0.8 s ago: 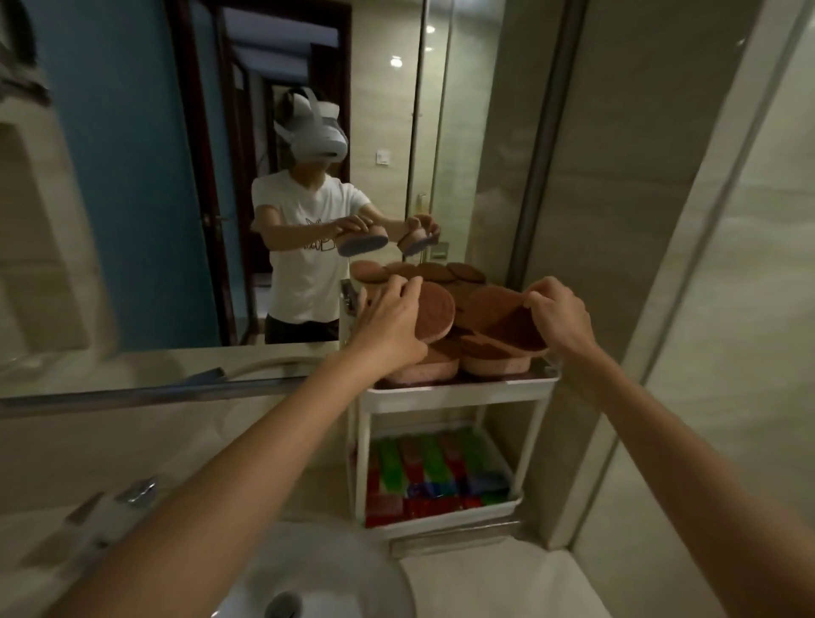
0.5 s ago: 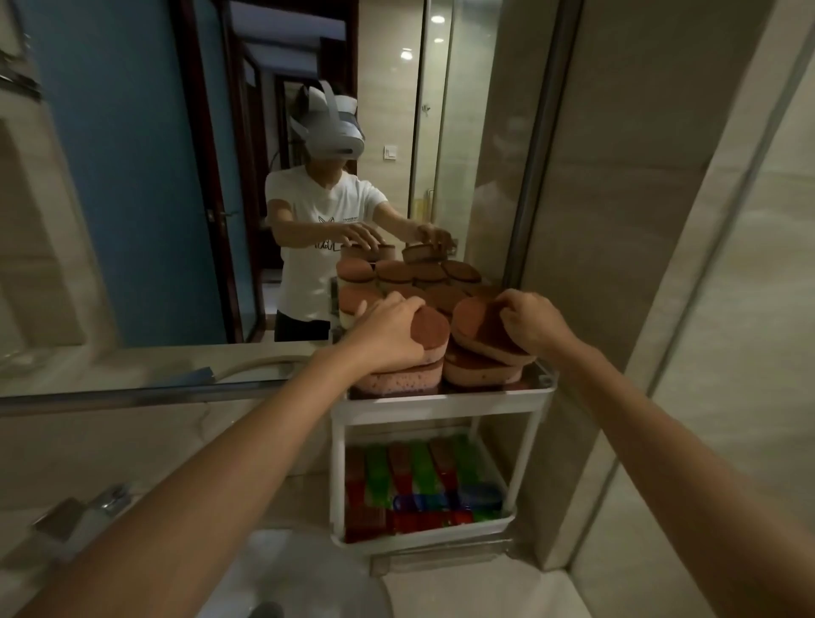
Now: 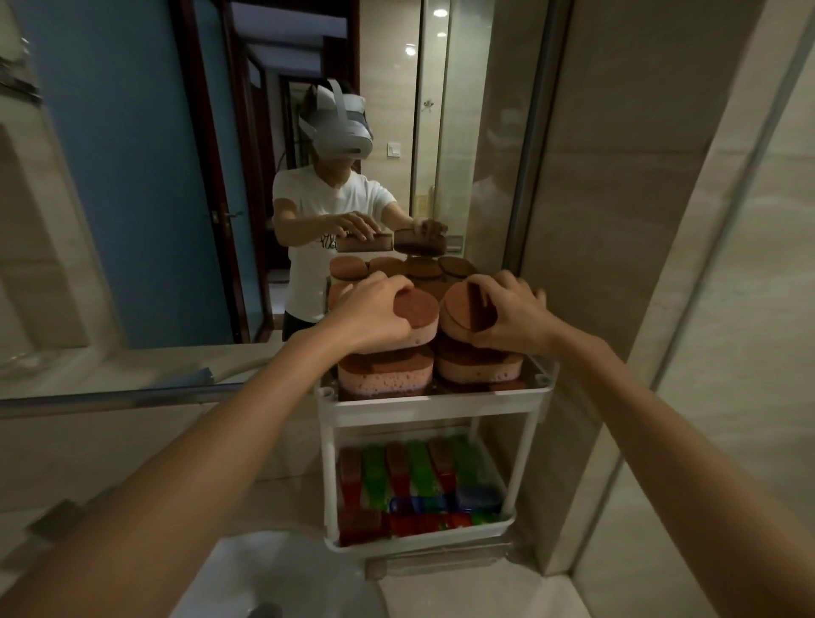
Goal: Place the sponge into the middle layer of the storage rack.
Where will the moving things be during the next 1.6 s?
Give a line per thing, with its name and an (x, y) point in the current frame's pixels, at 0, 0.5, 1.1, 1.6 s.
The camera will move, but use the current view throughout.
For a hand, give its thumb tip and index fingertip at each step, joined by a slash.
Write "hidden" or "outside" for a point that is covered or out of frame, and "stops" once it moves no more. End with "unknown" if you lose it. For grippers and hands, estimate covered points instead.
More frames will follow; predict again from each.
brown and pink oval sponge: (397, 317) (396, 335) stops
brown and pink oval sponge: (481, 313) (480, 333) stops
left hand: (414, 324)/(414, 282) (419, 341)/(422, 303) (401, 374)/(393, 304) (410, 353)/(394, 305)
right hand: (464, 336)/(465, 275) (457, 345)/(448, 303) (465, 378)/(458, 310) (461, 355)/(462, 309)

